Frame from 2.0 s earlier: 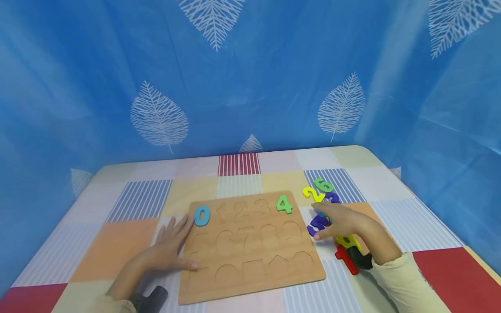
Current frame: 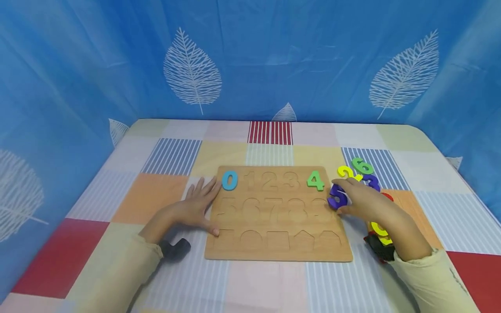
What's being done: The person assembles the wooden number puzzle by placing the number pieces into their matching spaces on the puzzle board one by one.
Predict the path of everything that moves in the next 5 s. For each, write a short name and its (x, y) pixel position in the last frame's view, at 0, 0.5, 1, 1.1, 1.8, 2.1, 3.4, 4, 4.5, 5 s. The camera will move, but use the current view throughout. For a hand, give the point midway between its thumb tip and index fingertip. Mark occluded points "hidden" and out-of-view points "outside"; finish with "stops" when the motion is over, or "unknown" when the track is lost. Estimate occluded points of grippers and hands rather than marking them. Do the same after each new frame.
purple number 5 piece: (337, 197) (280, 187) (242, 191) (237, 194) (225, 209) stops
right hand: (335, 198) (278, 187) (238, 191) (233, 193) (223, 206) (223, 209) (286, 185) (347, 172) (347, 174) (344, 177)

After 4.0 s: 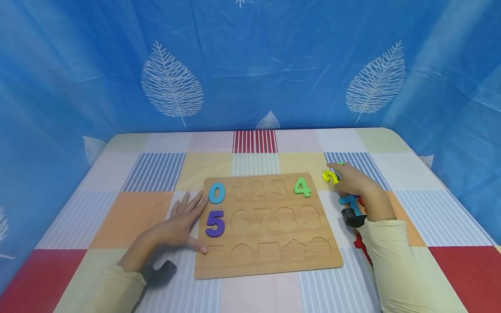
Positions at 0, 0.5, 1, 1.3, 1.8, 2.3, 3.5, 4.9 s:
yellow number 2 piece: (330, 177) (329, 180) (327, 181) (328, 181) (327, 180) (306, 176) (256, 189) (256, 191)
right hand: (332, 176) (332, 178) (329, 181) (328, 182) (327, 181) (305, 176) (255, 189) (257, 192)

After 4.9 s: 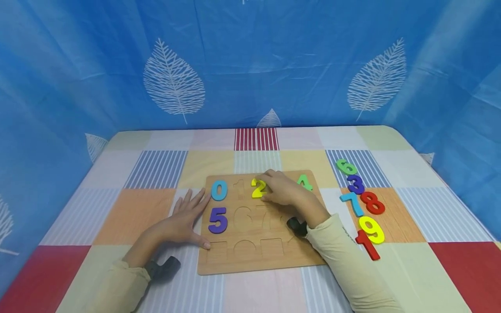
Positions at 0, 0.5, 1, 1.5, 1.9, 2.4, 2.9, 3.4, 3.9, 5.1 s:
red number 1 piece: (367, 244) (367, 244) (367, 244) (367, 244) (367, 244) (365, 245) (309, 201) (264, 184) (248, 182) (241, 189)
right hand: (259, 189) (272, 193) (307, 205) (351, 236) (367, 252) (360, 243) (308, 201) (262, 184) (246, 183) (238, 189)

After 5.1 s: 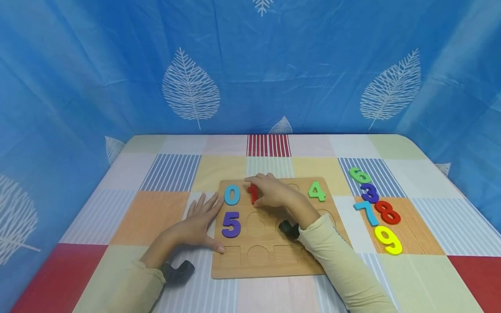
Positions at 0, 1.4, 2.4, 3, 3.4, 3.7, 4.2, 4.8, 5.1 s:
purple number 3 piece: (369, 192) (369, 192) (369, 192) (370, 190) (369, 190) (367, 187) (333, 185) (299, 185) (295, 188)
right hand: (251, 193) (274, 192) (358, 184) (370, 191) (368, 192) (365, 188) (333, 186) (298, 186) (293, 188)

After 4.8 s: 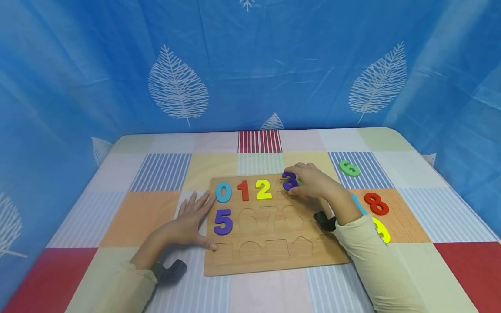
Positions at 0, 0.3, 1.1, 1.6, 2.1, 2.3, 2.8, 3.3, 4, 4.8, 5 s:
green number 6 piece: (349, 168) (349, 168) (349, 168) (349, 168) (349, 168) (349, 168) (349, 169) (345, 170) (344, 174) (320, 171) (309, 173)
right hand: (289, 182) (285, 185) (283, 189) (283, 189) (290, 184) (303, 177) (350, 170) (350, 173) (344, 175) (319, 172) (307, 173)

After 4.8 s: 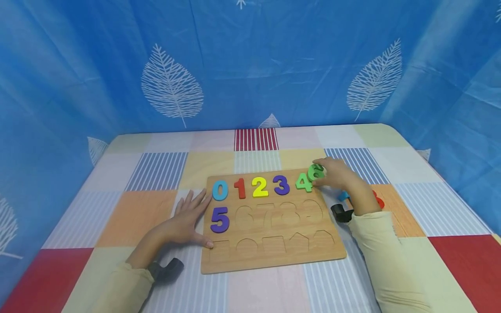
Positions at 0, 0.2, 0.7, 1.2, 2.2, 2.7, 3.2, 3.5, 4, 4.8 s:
green number 6 piece: (316, 172) (305, 175) (278, 187) (254, 205) (241, 219) stops
light blue number 7 piece: (344, 196) (344, 196) (344, 196) (344, 196) (344, 196) (344, 196) (344, 196) (344, 196) (344, 202) (336, 202)
right hand: (315, 172) (304, 174) (275, 189) (251, 204) (242, 221) (246, 216) (298, 202) (330, 200) (339, 196) (336, 207)

